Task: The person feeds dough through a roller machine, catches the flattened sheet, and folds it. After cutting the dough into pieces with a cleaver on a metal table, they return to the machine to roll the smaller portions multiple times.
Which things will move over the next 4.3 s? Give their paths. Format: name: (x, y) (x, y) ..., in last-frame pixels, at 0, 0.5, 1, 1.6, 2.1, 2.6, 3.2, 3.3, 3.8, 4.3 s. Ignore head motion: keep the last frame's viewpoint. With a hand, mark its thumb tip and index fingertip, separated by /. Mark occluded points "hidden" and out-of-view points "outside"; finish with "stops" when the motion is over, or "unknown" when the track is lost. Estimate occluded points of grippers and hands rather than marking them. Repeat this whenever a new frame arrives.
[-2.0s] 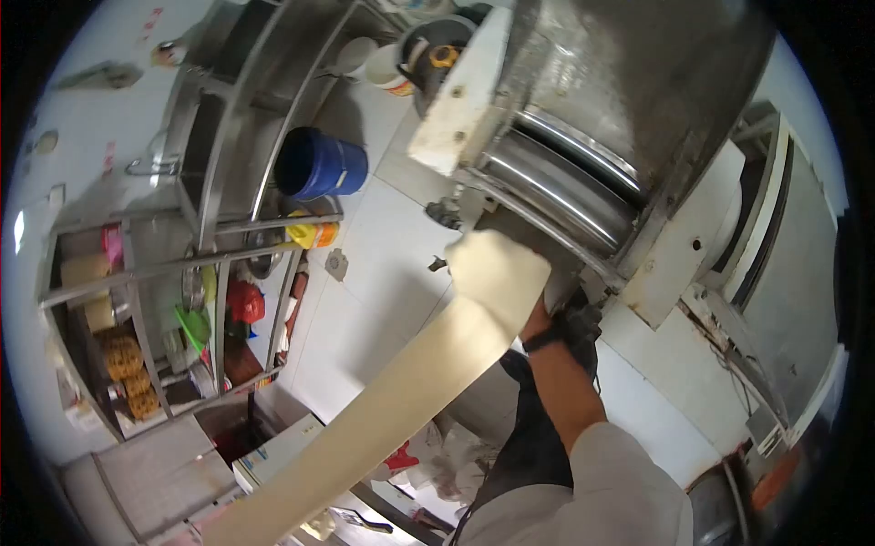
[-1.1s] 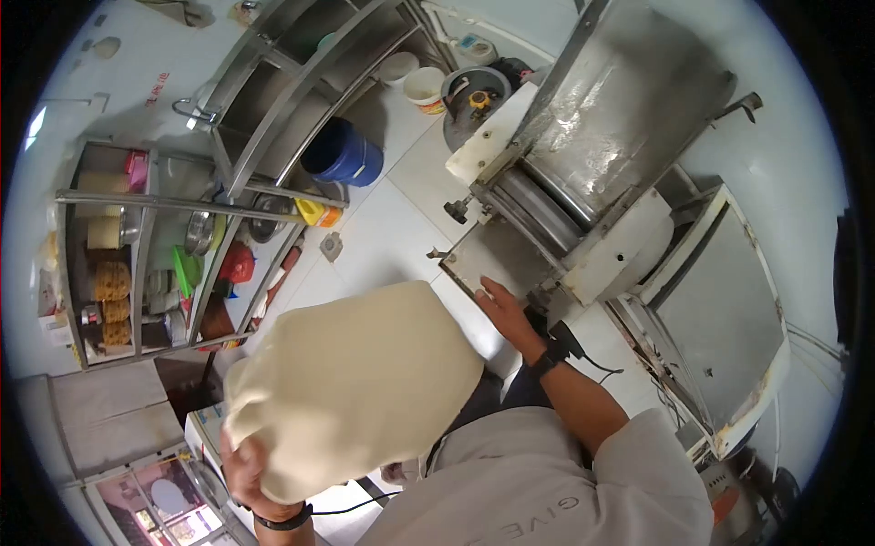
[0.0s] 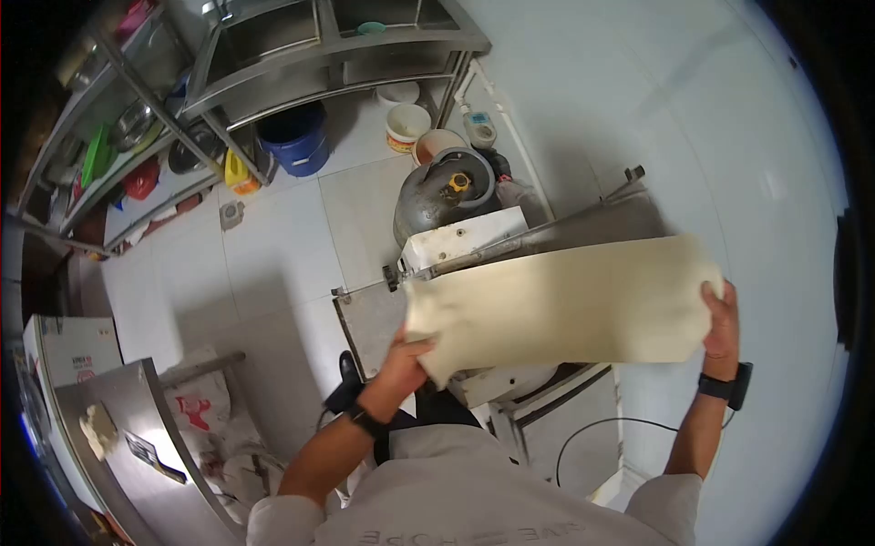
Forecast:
long flattened dough sheet: (561, 306) (601, 274) (606, 289) (578, 275) (559, 280) (532, 294) (499, 299) (494, 301) (420, 319) (407, 333)
left hand: (437, 347)/(435, 309) (469, 336)/(466, 323) (420, 330)/(424, 331) (439, 298)/(451, 300) (427, 315)/(440, 313) (398, 324)/(415, 317) (371, 341)/(374, 325) (366, 344)/(367, 330) (337, 367)/(342, 340) (308, 387)/(315, 358)
right hand: (704, 283)/(697, 272) (710, 242)/(698, 236) (731, 255)/(720, 244) (677, 253)/(670, 247) (651, 258)/(647, 248) (697, 269)/(692, 260) (654, 374)/(644, 363) (640, 389)/(629, 378) (571, 438)/(561, 426) (553, 419)/(541, 410)

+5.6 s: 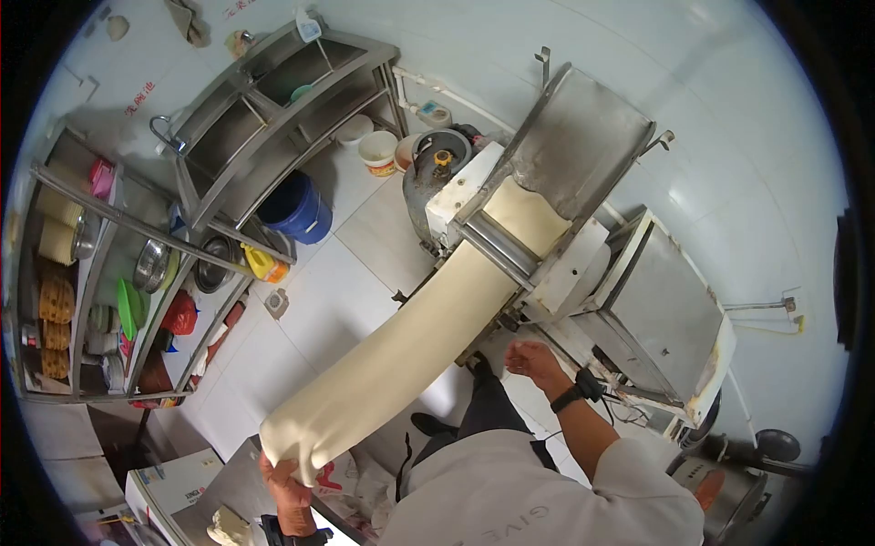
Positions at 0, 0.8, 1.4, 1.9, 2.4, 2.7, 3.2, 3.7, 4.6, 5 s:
long flattened dough sheet: (417, 341) (384, 365) (378, 384) (373, 398) (344, 462) (280, 433) outside outside outside outside
left hand: (293, 466)/(280, 426) (187, 513)/(180, 496) unknown
right hand: (517, 343)/(511, 348) (478, 315)/(476, 311) unknown

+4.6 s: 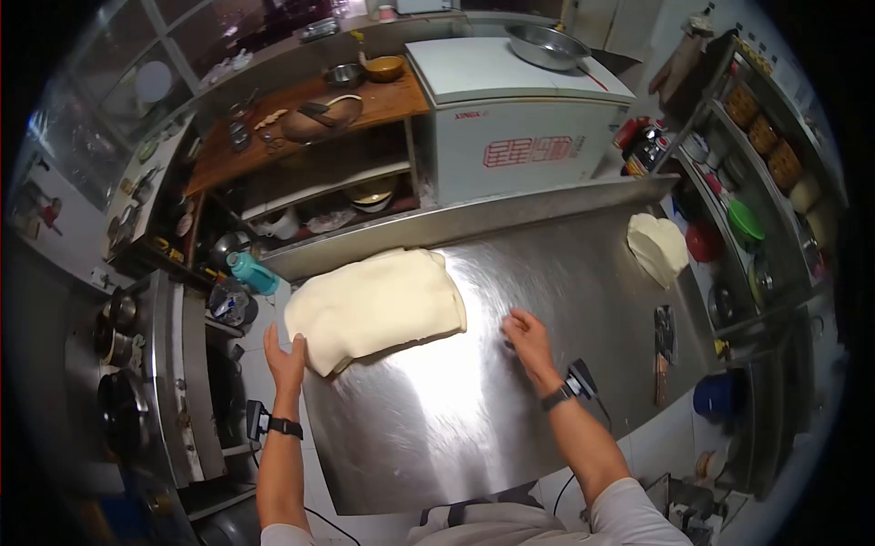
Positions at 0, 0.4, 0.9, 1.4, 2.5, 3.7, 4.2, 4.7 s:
cleaver with wooden handle: (664, 341) (664, 341) (666, 341) (739, 357) (703, 229) (664, 252) stops
portion of dough: (658, 248) (658, 248) (658, 248) (658, 248) (668, 249) (671, 260) (669, 265) (680, 256)
left hand: (298, 337)/(274, 324) (349, 324)/(335, 303) (504, 394)/(481, 379) (657, 299)/(628, 287) (687, 253)/(663, 261) (684, 261)/(679, 264) (686, 267)/(682, 275) (697, 250)/(692, 236)
right hand: (503, 324)/(508, 311) (655, 398)/(661, 391) (656, 394)/(665, 378) (740, 375)/(738, 365) (731, 238)/(725, 230) (680, 236)/(674, 231) stops

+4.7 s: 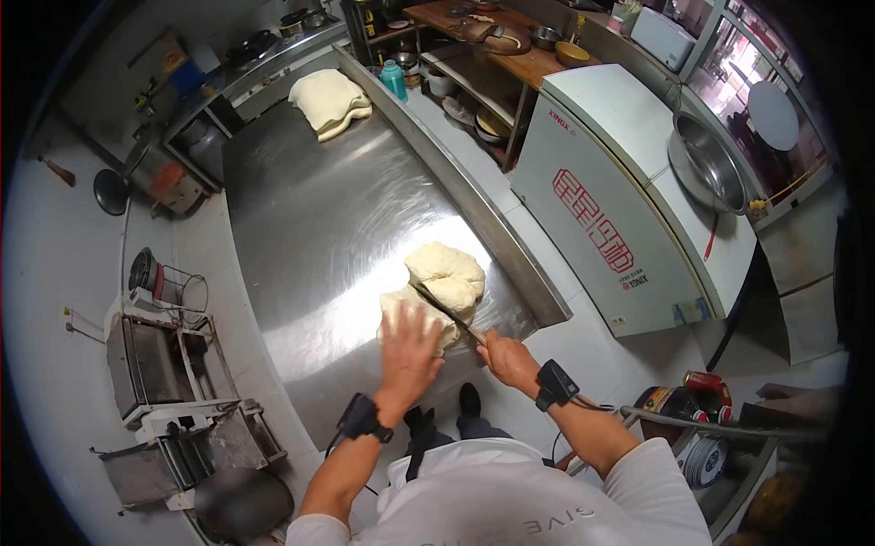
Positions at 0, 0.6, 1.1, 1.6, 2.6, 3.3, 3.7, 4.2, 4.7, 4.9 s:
cleaver with wooden handle: (444, 308) (443, 309) (422, 307) (382, 308) (380, 304) (380, 304) (380, 304) hidden hidden hidden
portion of dough: (417, 319) (375, 303) (336, 291) (315, 383) (306, 387) (273, 425) (179, 453) (141, 476) (159, 475) (162, 474)
left hand: (437, 360)/(439, 323) (363, 305)/(352, 291) (314, 291)/(327, 288) (296, 397)/(310, 386) (292, 391)/(309, 388) (254, 430)/(272, 429) (185, 464)/(195, 458) (147, 469)/(150, 465) (190, 456)/(190, 451) (199, 466)/(197, 460)
right hand: (481, 347)/(492, 342) (479, 346)/(492, 344) (441, 348)/(448, 350) (412, 342)/(415, 330) (319, 381)/(320, 377) (268, 424)/(267, 401) (173, 458)/(159, 442) (133, 469)/(128, 479) (156, 474)/(154, 476) (162, 475)/(159, 476)

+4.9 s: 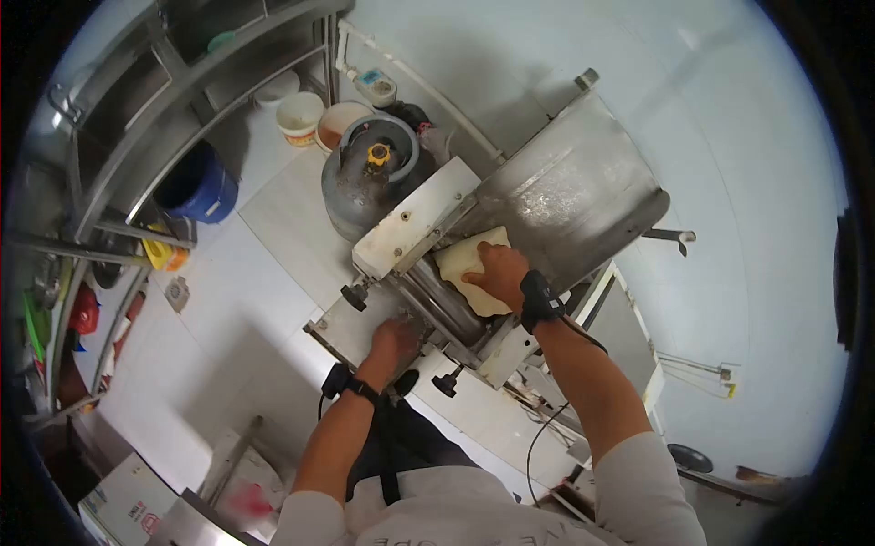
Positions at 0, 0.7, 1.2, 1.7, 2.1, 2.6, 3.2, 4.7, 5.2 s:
portion of dough: (473, 269) (471, 264) (467, 263) (473, 283) (400, 317) (396, 332) (383, 341) (340, 404) hidden
left hand: (398, 316)/(410, 318) (430, 303)/(429, 286) (418, 314)/(418, 299) (395, 323)/(400, 314) (382, 347)/(378, 326) (366, 376)/(354, 353) (338, 400)/(327, 378) (252, 514)/(229, 478) unknown
right hand: (468, 277)/(485, 258) (452, 272)/(468, 254) (444, 272)/(465, 257) (443, 258)/(460, 262) (438, 262)/(458, 264) (485, 292)/(479, 249) (491, 294)/(482, 249) (431, 406)/(418, 407) unknown

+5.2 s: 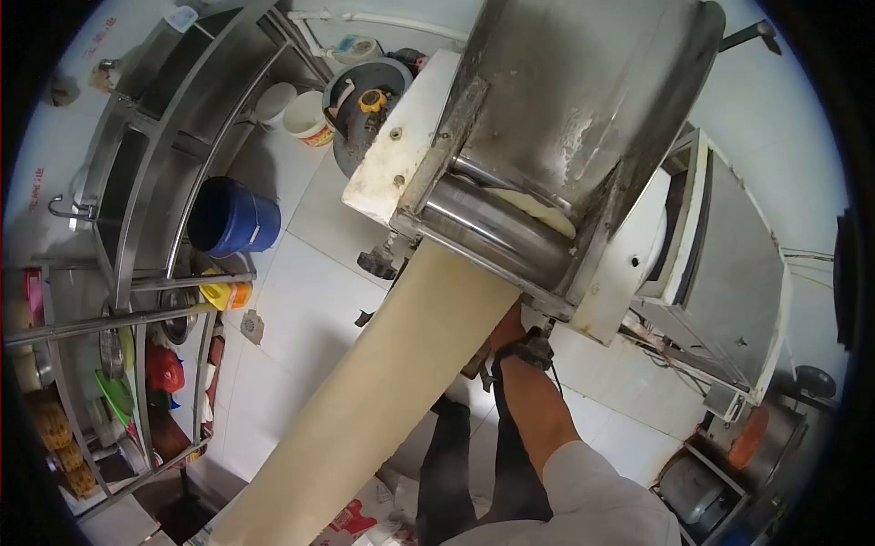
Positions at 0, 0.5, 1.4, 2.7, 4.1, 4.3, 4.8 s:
portion of dough: hidden hidden (374, 472) (458, 302) (434, 331) stops

